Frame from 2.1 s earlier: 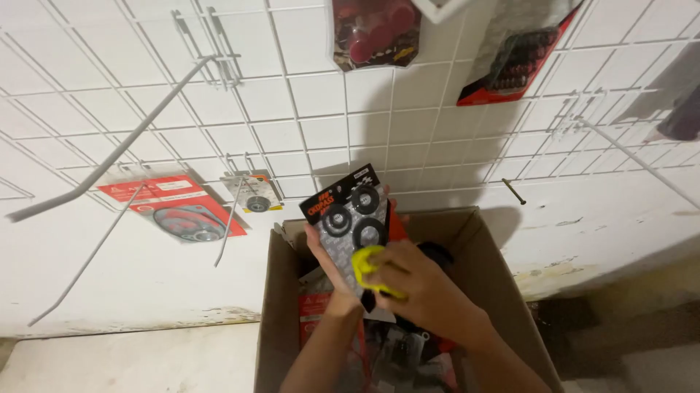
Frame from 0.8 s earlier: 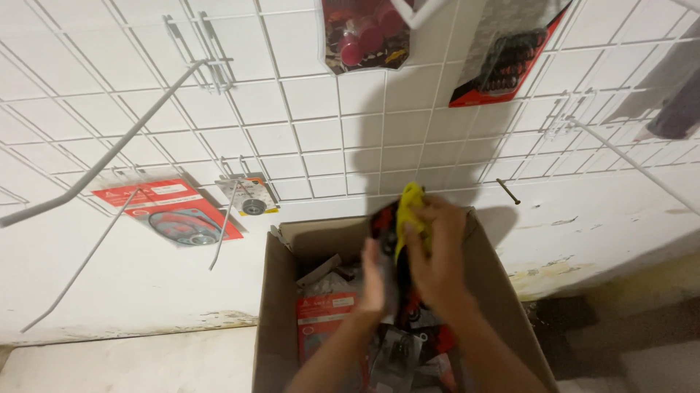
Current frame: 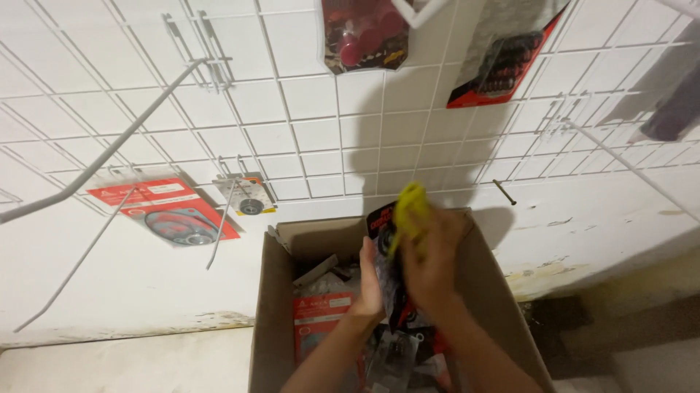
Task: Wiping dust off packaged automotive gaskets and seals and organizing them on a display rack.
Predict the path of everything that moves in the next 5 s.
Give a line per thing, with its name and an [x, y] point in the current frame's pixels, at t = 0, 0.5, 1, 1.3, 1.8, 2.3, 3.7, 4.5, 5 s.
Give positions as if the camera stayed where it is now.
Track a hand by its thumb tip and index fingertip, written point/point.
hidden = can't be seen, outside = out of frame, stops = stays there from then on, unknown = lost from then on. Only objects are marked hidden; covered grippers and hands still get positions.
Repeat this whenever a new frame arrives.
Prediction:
carded pack of black oil seals: [392, 253] [410, 246] [395, 247] [405, 245] [377, 242] [370, 239] [384, 212] [392, 227] [392, 249]
yellow and black cleaning cloth: [411, 216] [381, 235] [394, 221] [378, 231] [387, 224] [403, 214] [442, 231] [376, 248] [398, 224]
left hand: [365, 232]/[373, 222] [370, 238]/[394, 229] [375, 230]/[384, 205] [366, 227]/[376, 211] [340, 223]/[377, 215] [327, 228]/[365, 210] [356, 220]/[324, 180] [365, 253]/[374, 229] [376, 247]/[396, 228]
right hand: [403, 229]/[406, 220] [373, 251]/[380, 236] [389, 241]/[390, 223] [374, 250]/[373, 233] [380, 246]/[379, 231] [390, 243]/[394, 219] [413, 243]/[430, 203] [377, 275]/[373, 246] [395, 245]/[394, 216]

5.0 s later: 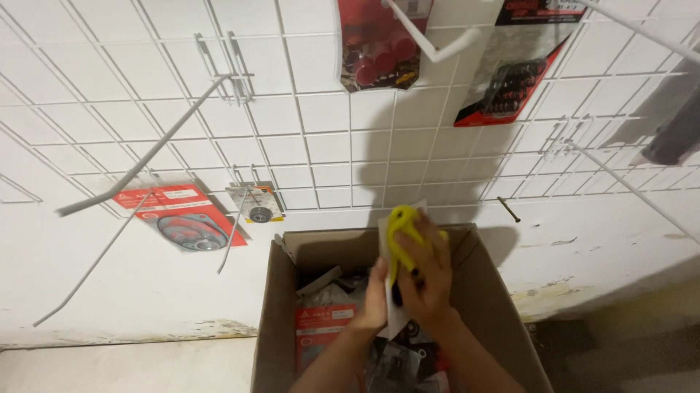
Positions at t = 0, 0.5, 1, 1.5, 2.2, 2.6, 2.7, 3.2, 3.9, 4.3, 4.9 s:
carded pack of black oil seals: [398, 264] [397, 268] [407, 264] [403, 247] [382, 241] [362, 237] [355, 234] [339, 238] [393, 256] [397, 261] [400, 271]
yellow and black cleaning cloth: [406, 238] [426, 220] [404, 235] [380, 258] [381, 248] [370, 261] [356, 273] [384, 245] [389, 248] [394, 243] [426, 221]
left hand: [383, 261]/[402, 243] [369, 248]/[394, 231] [387, 253]/[400, 229] [365, 239]/[392, 239] [354, 251]/[369, 227] [333, 249]/[343, 212] [326, 248]/[332, 205] [308, 241]/[315, 201] [367, 257]/[386, 238] [366, 257]/[377, 232] [367, 246]/[388, 239]
right hand: [403, 259]/[402, 230] [406, 251]/[409, 220] [397, 262]/[395, 229] [381, 277]/[375, 246] [374, 277]/[372, 243] [365, 291]/[358, 258] [361, 296]/[350, 266] [370, 284]/[360, 254] [385, 277]/[380, 240] [384, 269]/[380, 238] [407, 248]/[407, 215]

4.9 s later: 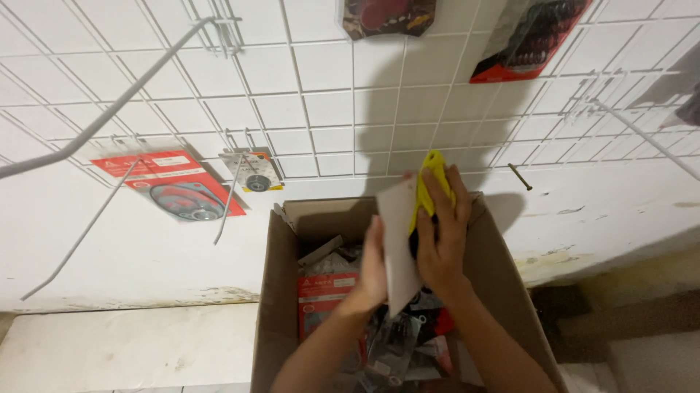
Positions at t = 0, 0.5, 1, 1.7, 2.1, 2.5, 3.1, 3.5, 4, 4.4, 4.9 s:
carded pack of black oil seals: [400, 242] [407, 235] [402, 221] [418, 227] [413, 240] [407, 250] [385, 226] [420, 231] [412, 229] [420, 233] [416, 247]
yellow and black cleaning cloth: [432, 190] [403, 214] [385, 228] [397, 221] [407, 211] [431, 196] [393, 230] [479, 204] [460, 196] [456, 196] [422, 217]
left hand: [367, 217]/[388, 208] [372, 218]/[397, 205] [375, 216]/[401, 203] [380, 220]/[405, 208] [383, 224]/[410, 210] [391, 224]/[408, 205] [399, 227]/[403, 193] [421, 229]/[364, 166] [402, 231]/[408, 217] [408, 244]/[423, 230] [402, 255]/[418, 232]
right hand: [410, 219]/[412, 184] [392, 238]/[391, 206] [387, 245]/[383, 213] [397, 242]/[395, 206] [403, 234]/[405, 199] [414, 224]/[417, 191] [390, 247]/[402, 204] [447, 215]/[477, 180] [450, 211]/[474, 176] [442, 214]/[438, 202] [421, 225]/[412, 217]

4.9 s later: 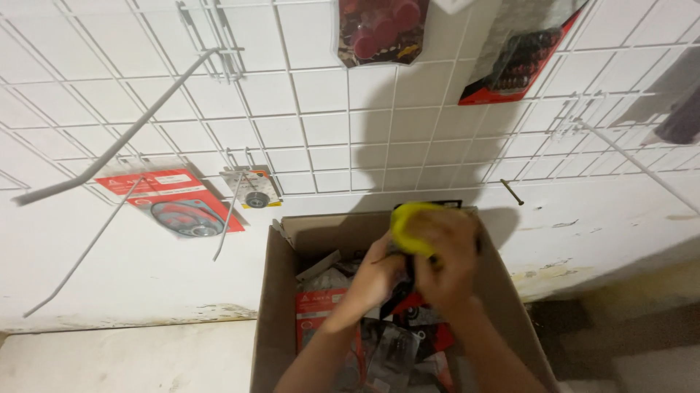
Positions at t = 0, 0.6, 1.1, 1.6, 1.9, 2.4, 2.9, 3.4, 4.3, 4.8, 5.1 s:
carded pack of black oil seals: [413, 257] [401, 251] [395, 243] [397, 240] [387, 232] [377, 226] [364, 218] [370, 218] [390, 230] [398, 234] [410, 248]
yellow and black cleaning cloth: [418, 227] [426, 218] [413, 232] [415, 239] [381, 270] [381, 289] [411, 266] [397, 260] [422, 228] [433, 215] [424, 221]
left hand: [400, 264]/[416, 242] [386, 254]/[406, 246] [379, 232]/[384, 215] [365, 222]/[374, 217] [349, 214]/[376, 212] [334, 208]/[366, 206] [316, 207]/[352, 196] [320, 210]/[356, 200] [352, 203]/[378, 198] [371, 203]/[376, 203] [384, 228]/[397, 230]
right hand: [417, 235]/[408, 226] [424, 226]/[414, 220] [408, 242]/[405, 220] [412, 260]/[401, 237] [390, 281]/[377, 262] [395, 303]/[378, 288] [405, 294]/[391, 266] [393, 278]/[389, 248] [428, 236]/[417, 213] [435, 229]/[423, 205] [434, 230]/[421, 208]

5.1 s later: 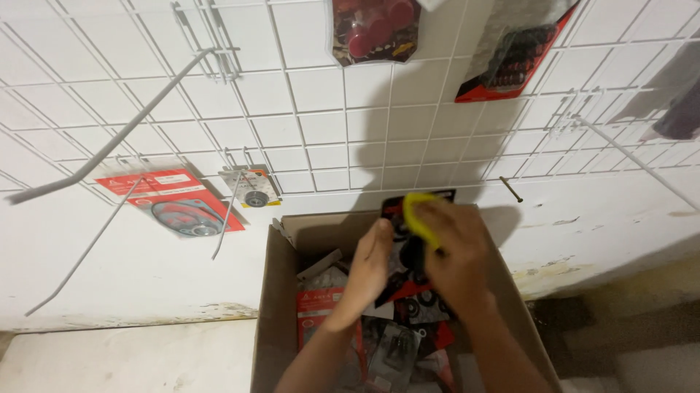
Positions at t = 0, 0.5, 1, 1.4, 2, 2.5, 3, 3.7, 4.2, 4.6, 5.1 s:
carded pack of black oil seals: [409, 246] [409, 245] [408, 246] [387, 232] [376, 228] [390, 230] [367, 224] [383, 223] [404, 237] [392, 231] [364, 218]
yellow and black cleaning cloth: [422, 218] [426, 213] [433, 216] [410, 223] [405, 215] [420, 212] [398, 231] [381, 252] [444, 202] [440, 246] [379, 234]
left hand: [382, 226]/[395, 228] [387, 231]/[403, 222] [376, 223]/[393, 214] [355, 214]/[369, 208] [333, 209]/[365, 210] [347, 220]/[374, 230] [322, 208]/[351, 203] [342, 210]/[370, 214] [363, 220]/[394, 237] [349, 202]/[337, 184] [336, 230]/[371, 199]
right hand: [432, 227]/[418, 206] [423, 233]/[409, 203] [433, 225]/[408, 206] [416, 235]/[390, 215] [409, 238]/[390, 214] [413, 233]/[406, 200] [398, 240]/[387, 223] [385, 261]/[379, 238] [433, 219]/[436, 194] [402, 260]/[410, 216] [375, 265]/[379, 222]

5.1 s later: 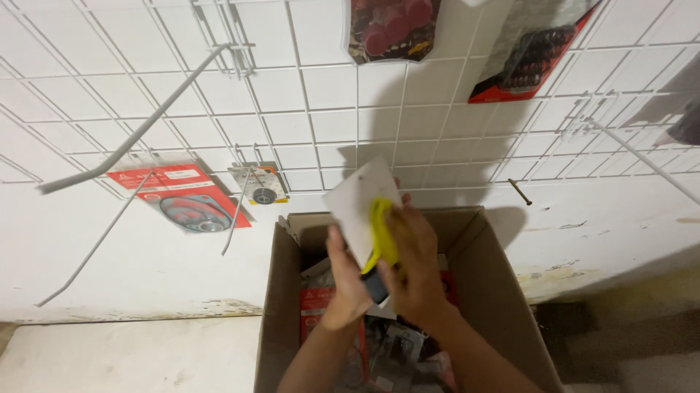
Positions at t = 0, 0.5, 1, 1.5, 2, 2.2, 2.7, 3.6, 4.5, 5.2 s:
carded pack of black oil seals: [366, 218] [368, 229] [400, 241] [408, 228] [395, 225] [399, 274] [404, 268] [413, 266] [401, 251] [404, 258]
yellow and black cleaning cloth: [382, 235] [409, 216] [413, 226] [389, 245] [368, 268] [420, 221] [418, 223] [443, 206] [434, 204] [428, 205]
left hand: [338, 230]/[374, 199] [344, 234]/[371, 212] [364, 236]/[373, 223] [378, 258]/[388, 220] [396, 248]/[404, 220] [392, 237]/[413, 227] [383, 239]/[401, 228] [392, 255]/[409, 238] [377, 236]/[413, 215] [386, 237]/[391, 221]
right hand: [377, 265]/[382, 222] [402, 256]/[397, 210] [399, 251]/[397, 210] [398, 250]/[399, 206] [366, 294]/[358, 260] [397, 254]/[398, 221] [408, 253]/[408, 214] [420, 244]/[426, 202] [410, 237]/[416, 199] [408, 237]/[411, 203]

